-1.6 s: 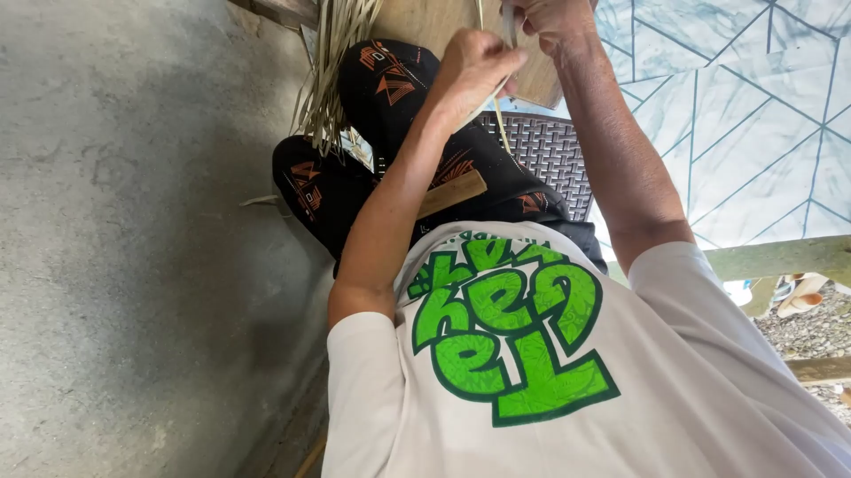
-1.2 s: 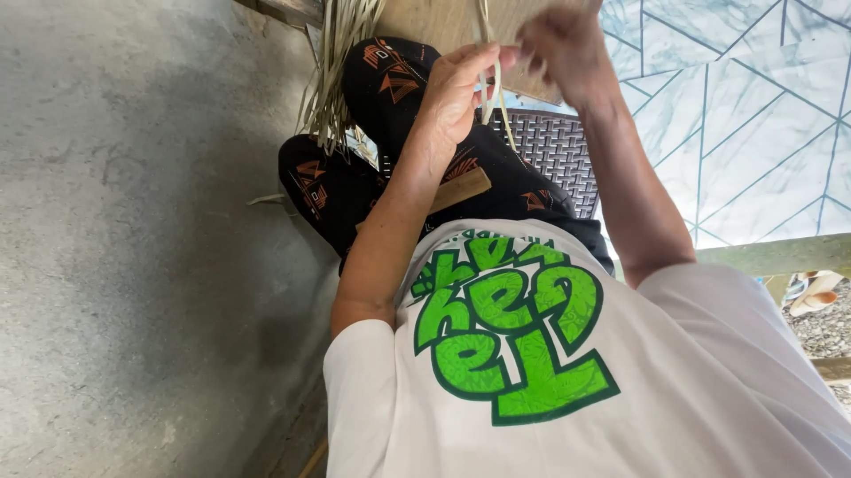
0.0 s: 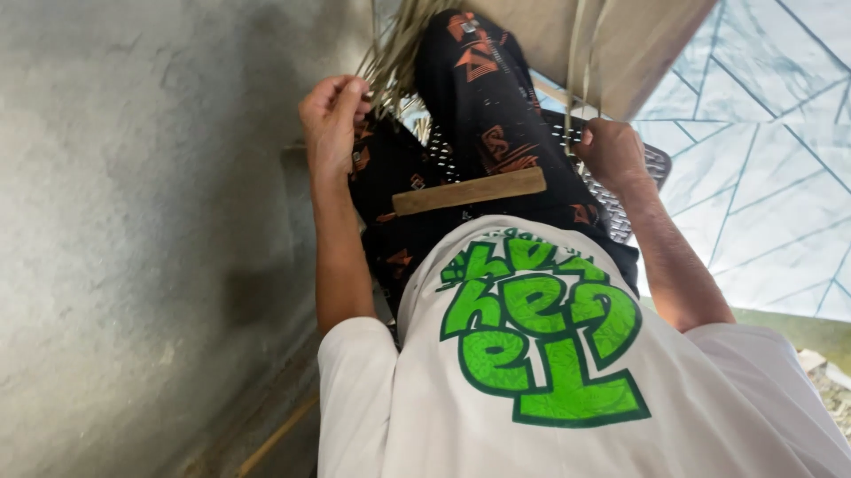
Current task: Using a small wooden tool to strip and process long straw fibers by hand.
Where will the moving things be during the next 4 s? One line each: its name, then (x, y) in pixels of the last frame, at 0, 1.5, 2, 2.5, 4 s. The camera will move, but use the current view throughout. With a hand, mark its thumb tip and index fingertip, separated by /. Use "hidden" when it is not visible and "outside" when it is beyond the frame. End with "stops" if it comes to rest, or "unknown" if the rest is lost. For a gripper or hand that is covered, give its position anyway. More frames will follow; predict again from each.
long pale straw strip: (580, 66) (547, 55) stops
left hand: (357, 84)/(367, 88) (354, 96)/(360, 74) (373, 92)/(360, 71) (365, 86)/(367, 76) (362, 120)/(351, 97)
right hand: (576, 144)/(582, 147) outside/(708, 475) unknown

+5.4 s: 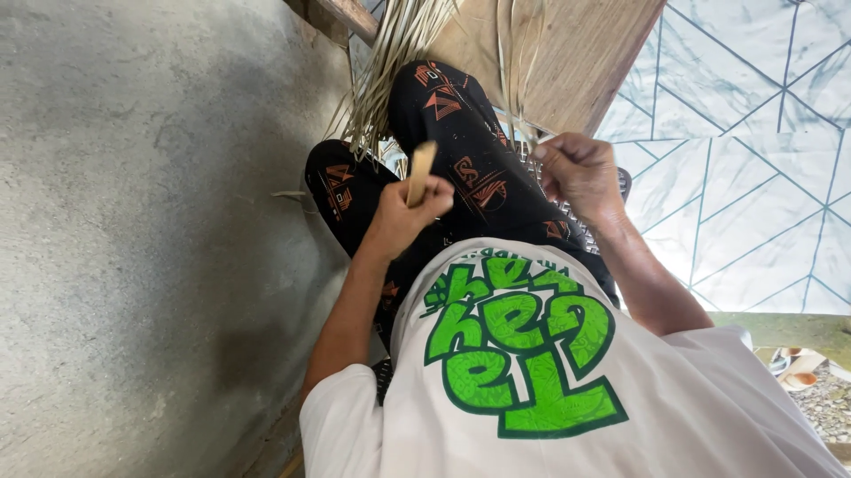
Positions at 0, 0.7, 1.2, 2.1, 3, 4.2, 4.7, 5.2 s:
flat wooden stick tool: (419, 179) (211, 162) (399, 179) (538, 141) (370, 114) (321, 128) (531, 177) (473, 136)
long pale straw strip: (516, 117) (351, 164) (301, 235) (374, 214) (433, 172) (434, 176) (354, 221) (485, 180)
left hand: (460, 211)/(456, 192) (255, 140)/(220, 125) (430, 199)/(449, 204) (553, 148)/(533, 172) (388, 110)/(370, 129) (332, 113)/(345, 133) (532, 193)/(522, 200) (488, 138)/(476, 158)
right hand: (533, 150)/(531, 163) (542, 160)/(543, 167) (522, 189)/(522, 199) (539, 196)/(549, 211) (559, 201)/(559, 211) (551, 222)/(548, 230) (518, 206)/(530, 222) (566, 228)/(566, 248)

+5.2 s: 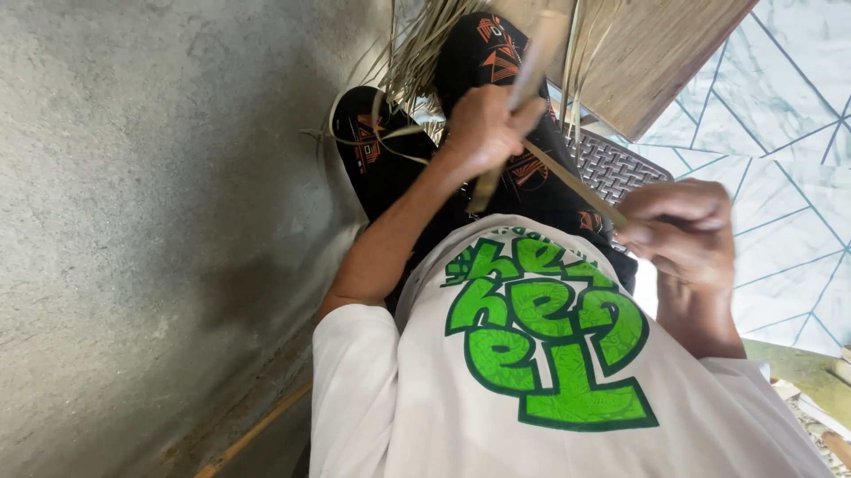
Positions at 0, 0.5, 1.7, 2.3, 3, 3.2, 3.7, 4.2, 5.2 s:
flat wooden stick tool: (519, 106) (520, 112) (434, 52) (484, 129) (561, 167) (569, 158) (441, 64) (566, 129) (499, 112)
long pale straw strip: (539, 153) (560, 154) (494, 148) (545, 156) (493, 126) (488, 132) (549, 153) (472, 128) (555, 148)
left hand: (548, 108)/(527, 129) (541, 108)/(520, 132) (458, 56)/(440, 83) (507, 101)/(496, 110) (584, 182)/(537, 192) (597, 166)/(557, 178) (468, 70)/(450, 90) (578, 143)/(556, 147) (532, 106)/(517, 118)
right hand: (621, 218)/(617, 238) (580, 159)/(573, 132) (587, 188)/(582, 198) (561, 176)/(560, 187) (558, 191)/(562, 207) (562, 191)/(563, 207) (666, 207)/(671, 191) (542, 169)/(547, 181) (578, 165)/(575, 179)

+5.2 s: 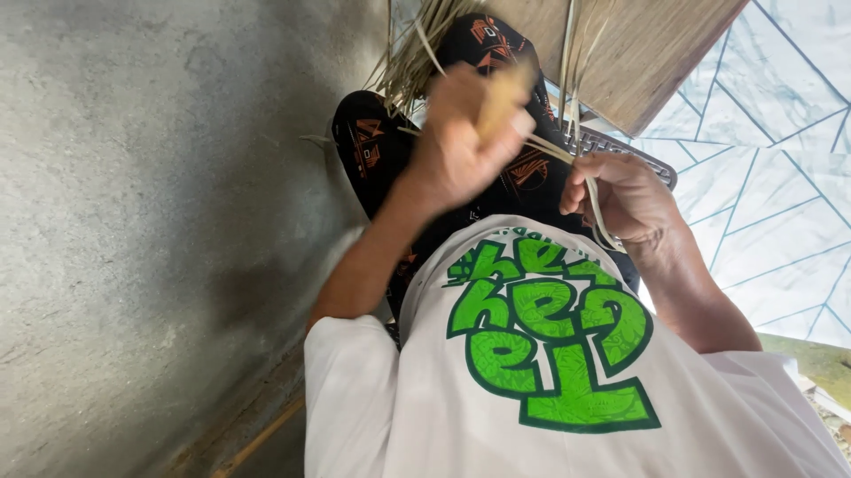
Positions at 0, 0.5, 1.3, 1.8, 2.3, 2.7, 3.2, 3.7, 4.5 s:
flat wooden stick tool: (495, 116) (505, 135) (560, 147) (452, 64) (519, 130) (535, 130) (467, 35) (496, 153) (531, 113)
long pale straw strip: (552, 149) (541, 157) (475, 126) (520, 151) (544, 197) (438, 131) (492, 135) (546, 183) (528, 172)
left hand: (526, 109)/(513, 121) (509, 97)/(518, 103) (585, 160)/(539, 173) (474, 56)/(462, 85) (529, 139)/(507, 150) (548, 144)/(523, 146) (465, 43)/(448, 63) (521, 136)/(523, 116) (548, 127)/(513, 147)
right hand: (577, 165)/(575, 179) (550, 169)/(554, 190) (555, 180)/(553, 197) (573, 201)/(576, 221) (550, 182)/(543, 160) (512, 173)/(514, 189) (525, 174)/(523, 195) (529, 142)/(539, 161) (527, 181)/(527, 195)

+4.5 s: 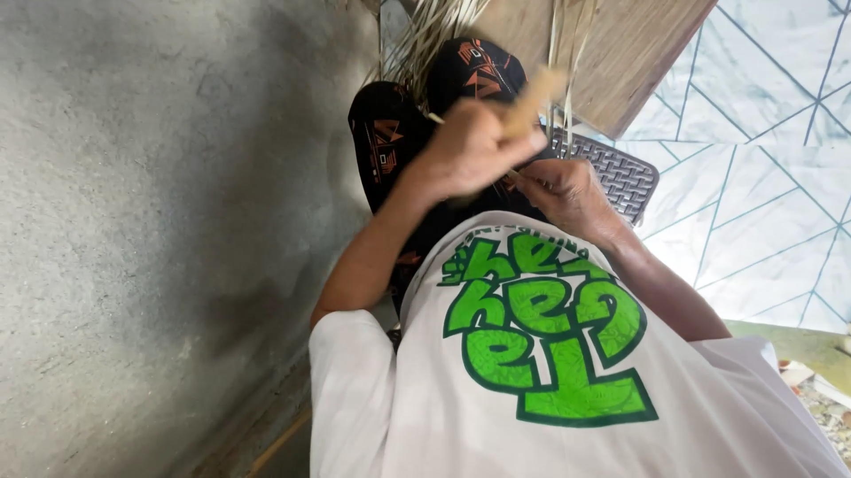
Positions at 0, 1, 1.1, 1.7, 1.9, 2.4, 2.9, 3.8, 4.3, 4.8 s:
flat wooden stick tool: (515, 119) (436, 73) (485, 112) (307, 66) (463, 123) (461, 151) (430, 141) (435, 134) (485, 127) (545, 3)
long pale straw strip: (516, 174) (544, 75) (534, 88) (487, 35) (487, 56) (609, 86) (529, 76) (511, 34) (650, 7) (586, 41)
left hand: (531, 132)/(500, 152) (459, 75)/(448, 109) (515, 123)/(507, 133) (349, 53)/(340, 40) (507, 133)/(498, 108) (502, 176)/(507, 171) (473, 141)/(469, 141) (478, 139)/(470, 132) (529, 131)/(520, 112) outside
right hand: (515, 183)/(516, 196) (566, 143)/(559, 152) (549, 139)/(541, 151) (608, 137)/(599, 145) (541, 119)/(535, 131) unknown

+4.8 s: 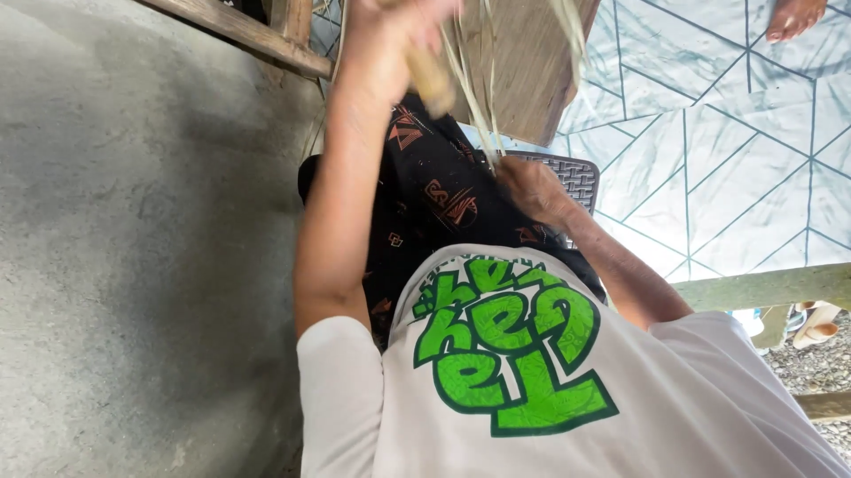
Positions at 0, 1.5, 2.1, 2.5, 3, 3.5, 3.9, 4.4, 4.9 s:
flat wooden stick tool: (418, 64) (286, 128) (304, 134) (274, 164) (360, 223) (397, 227) (367, 212) (193, 281) (342, 216)
long pale straw strip: (471, 82) (434, 82) (442, 85) stops
long pale straw strip: hidden hidden hidden (317, 106) (359, 133) (381, 142) (391, 141) (302, 233) (398, 179)
left hand: (430, 13)/(428, 6) (292, 132)/(294, 133) (312, 145)/(316, 149) (302, 153)/(302, 154) (364, 219)/(368, 218) (406, 229)/(393, 210) (400, 214)/(380, 195) (236, 253)/(222, 241) (358, 220)/(359, 209)
right hand: (496, 170)/(498, 179) (475, 163)/(474, 162) (509, 149)/(503, 149) (485, 150)/(477, 146) (412, 203)/(393, 181) (404, 190)/(399, 198) (410, 205)/(412, 200) (473, 182)/(469, 181) (464, 202)/(457, 201)

